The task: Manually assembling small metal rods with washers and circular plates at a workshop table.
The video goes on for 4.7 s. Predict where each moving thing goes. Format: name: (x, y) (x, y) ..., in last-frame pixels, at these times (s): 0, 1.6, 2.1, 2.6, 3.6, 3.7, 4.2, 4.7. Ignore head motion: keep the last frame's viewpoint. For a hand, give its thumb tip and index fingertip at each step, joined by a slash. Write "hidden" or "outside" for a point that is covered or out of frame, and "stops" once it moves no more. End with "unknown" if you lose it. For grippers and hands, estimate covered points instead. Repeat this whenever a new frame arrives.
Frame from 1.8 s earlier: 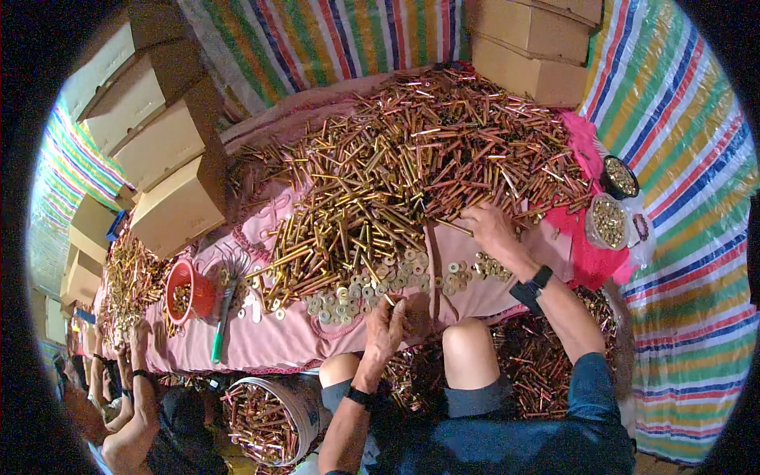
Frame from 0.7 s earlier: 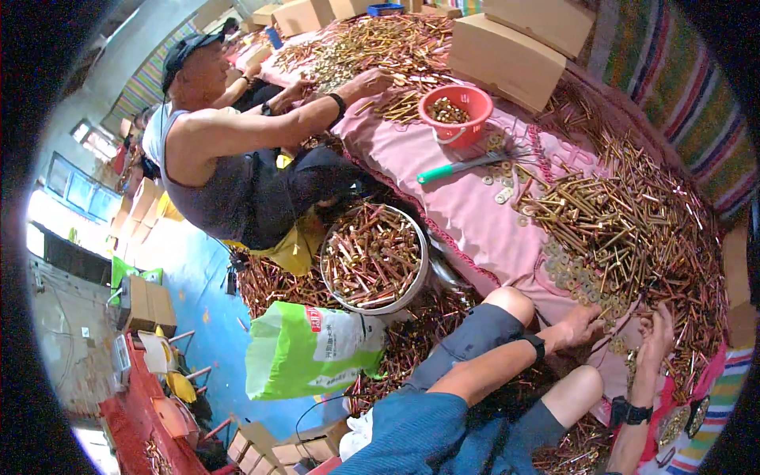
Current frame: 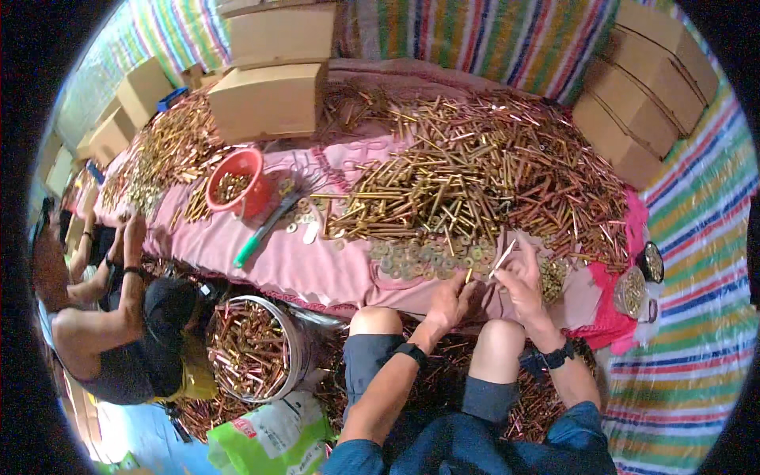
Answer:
gold threaded bolt: (468, 277) (459, 283) (464, 284) (462, 283) (453, 284) (454, 283) (463, 284) (465, 281)
copper-coloured metal sleeve: (505, 256) (498, 271) (491, 270) (483, 266) (452, 286) (453, 287) (460, 288) (462, 287)
flat round washer: hidden (488, 275) (469, 278) hidden hidden hidden hidden hidden
small hex nut: hidden hidden hidden hidden hidden (497, 268) (480, 276) (472, 275)
left hand: (473, 284)/(470, 279) (470, 286)/(469, 282) (471, 287)/(469, 283) (466, 288)/(465, 283) stops
right hand: (500, 271)/(515, 235) (496, 274)/(497, 277) (474, 273)/(478, 277) (501, 244)/(479, 247) (484, 278)/(485, 274) (495, 272)/(496, 270) (481, 279)/(478, 272) (480, 280)/(473, 269)

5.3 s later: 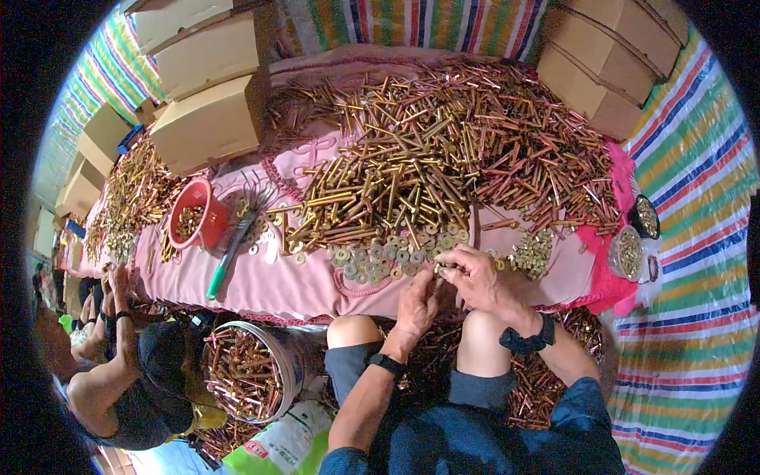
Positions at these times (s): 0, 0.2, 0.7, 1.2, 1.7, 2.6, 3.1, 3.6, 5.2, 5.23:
gold threaded bolt: (436, 273) (432, 276) (452, 265) (467, 263) (445, 274) (435, 281) (438, 292) hidden hidden hidden
small hex nut: (438, 268) (433, 271) (437, 272) (441, 272) (445, 272) (439, 277) (444, 290) hidden hidden hidden
left hand: (435, 285)/(436, 273) (429, 291)/(434, 272) (446, 285)/(449, 259) (450, 280)/(454, 257) (442, 289)/(442, 276) (434, 292)/(431, 283) (443, 296)/(439, 284) (434, 290)/(439, 285) (428, 282)/(427, 279) (428, 282)/(426, 280)
right hand: (446, 269)/(439, 257) (439, 277)/(432, 267) (461, 259)/(455, 248) (474, 253)/(473, 243) (446, 273)/(448, 266) (434, 281)/(442, 272) (434, 275)/(446, 276) (418, 248)/(435, 253) (448, 254)/(448, 252) (456, 249)/(454, 247)

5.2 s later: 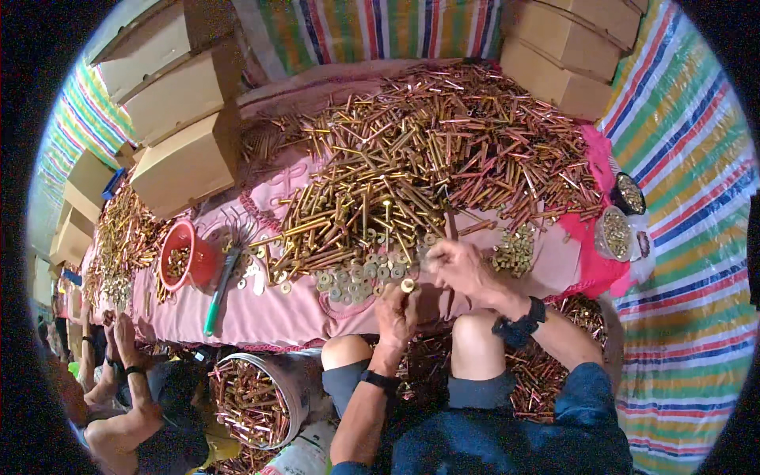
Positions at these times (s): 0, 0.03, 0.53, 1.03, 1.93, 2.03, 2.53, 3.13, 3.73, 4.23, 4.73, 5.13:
gold threaded bolt: (406, 287) (411, 287) (417, 288) (418, 284) (414, 290) (414, 289) (416, 288) (419, 286) (418, 289) (415, 294) stops
copper-coloured metal sleeve: (476, 227) (476, 227) (472, 221) (424, 261) (413, 295) (413, 294) (415, 294) (416, 294) (415, 297) stops
small hex nut: hidden hidden hidden hidden hidden hidden (461, 255) (419, 281) (419, 285) (417, 290) (416, 291) (423, 296)
left hand: (417, 291)/(416, 289) (417, 291)/(415, 290) (425, 298)/(422, 294) (419, 306)/(415, 288) (419, 295)/(415, 290) (417, 296)/(413, 291) (420, 295)/(416, 288) (418, 299)/(419, 283) (417, 304)/(416, 290) stops
right hand: (433, 261)/(433, 259) (440, 256)/(439, 253) (465, 225)/(468, 220) (428, 268)/(425, 244) (493, 249)/(499, 238) (493, 249)/(501, 240) (462, 262)/(460, 253) (426, 282)/(418, 274) (425, 288)/(422, 278) (420, 290)/(423, 279) (417, 298)/(425, 283) (415, 287)/(431, 279)

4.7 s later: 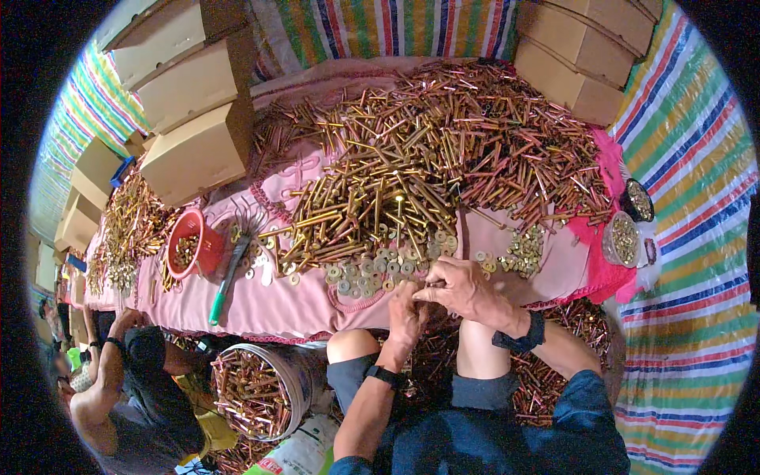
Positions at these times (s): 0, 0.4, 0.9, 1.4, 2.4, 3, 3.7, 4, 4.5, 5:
gold threaded bolt: hidden hidden hidden (391, 284) (416, 285) (418, 285) (427, 285) (419, 290) (421, 283) (422, 282)
copper-coloured metal sleeve: hidden hidden hidden hidden hidden hidden (436, 266) (421, 288) stops
left hand: (424, 300)/(419, 292) (428, 303)/(429, 293) (430, 292)/(434, 290) (402, 284)/(404, 282) (425, 287)/(421, 276) (426, 285)/(428, 280) (433, 287)/(430, 276) (427, 291)/(426, 280) (429, 289)/(424, 283) (433, 293)/(424, 286)
right hand: (424, 295)/(432, 281) (422, 284)/(438, 277) (429, 265)/(444, 270) (432, 283)/(429, 279) (478, 245)/(477, 246) (516, 212)/(517, 204) (443, 259)/(446, 242) (431, 288)/(426, 274) (511, 216)/(520, 208) (489, 213)/(498, 207)

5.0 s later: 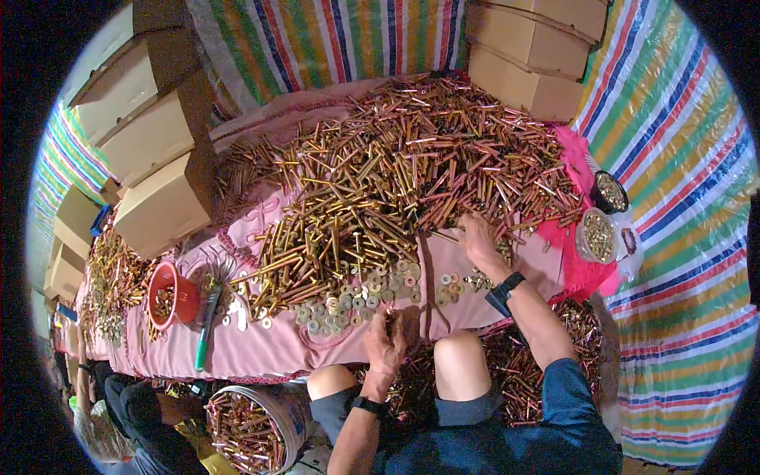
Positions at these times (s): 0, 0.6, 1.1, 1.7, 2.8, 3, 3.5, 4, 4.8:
gold threaded bolt: (391, 311) (391, 312) (389, 311) (389, 312) (393, 309) (395, 310) (392, 318) (398, 316) (404, 327)
copper-coloured metal sleeve: (391, 316) (391, 317) (389, 317) (389, 319) (393, 317) (395, 318) (394, 324) (398, 321) (402, 328)
small hex nut: hidden hidden (460, 257) (458, 261) (391, 305) (393, 306) (391, 314) (398, 311) (413, 325)
left hand: (403, 321)/(394, 315) (400, 318)/(394, 313) (396, 315)/(393, 309) (396, 315)/(391, 312) (396, 326)/(396, 313) (397, 327)/(397, 314) (398, 332)/(396, 313) (398, 330)/(399, 316) (407, 326)/(399, 332)
right hand: (454, 231)/(463, 224) (471, 260)/(468, 255) (463, 262)/(462, 258) (457, 266)/(458, 263) (397, 311)/(391, 300) (397, 312)/(392, 300) (391, 318)/(394, 307) (394, 319)/(396, 308) (439, 276)/(447, 276)

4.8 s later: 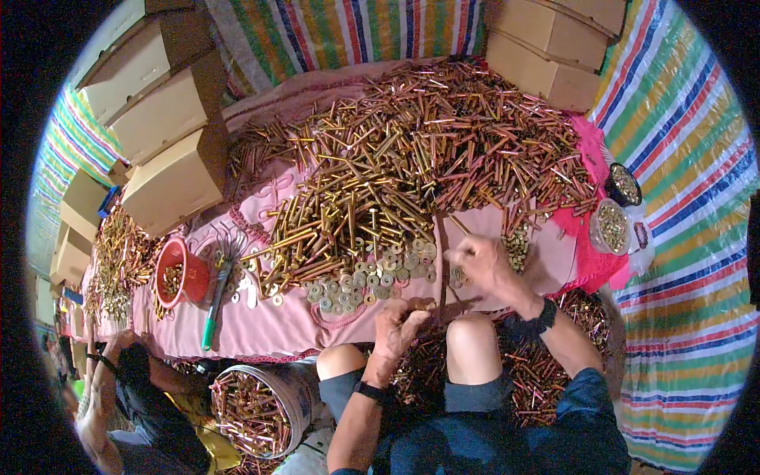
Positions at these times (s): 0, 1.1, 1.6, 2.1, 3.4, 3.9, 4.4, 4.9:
gold threaded bolt: (460, 227) (394, 290) (409, 291) (406, 292) (404, 292) (404, 292) (412, 287) (410, 293)
flat round washer: hidden (460, 262) (414, 284) (407, 291) hidden hidden hidden hidden
left hand: (421, 307)/(411, 313) (402, 289)/(404, 294) (416, 295)/(409, 299) (415, 296)/(407, 285) (413, 297)/(406, 281) (411, 295)/(407, 288) (413, 303)/(411, 290) (411, 309)/(410, 291)
right hand: (454, 256)/(462, 258) (458, 260)/(464, 251) (411, 277)/(415, 278) (468, 220)/(471, 211) (450, 269)/(449, 262) (480, 247)/(487, 242) (422, 282)/(417, 274) (415, 293)/(409, 283)

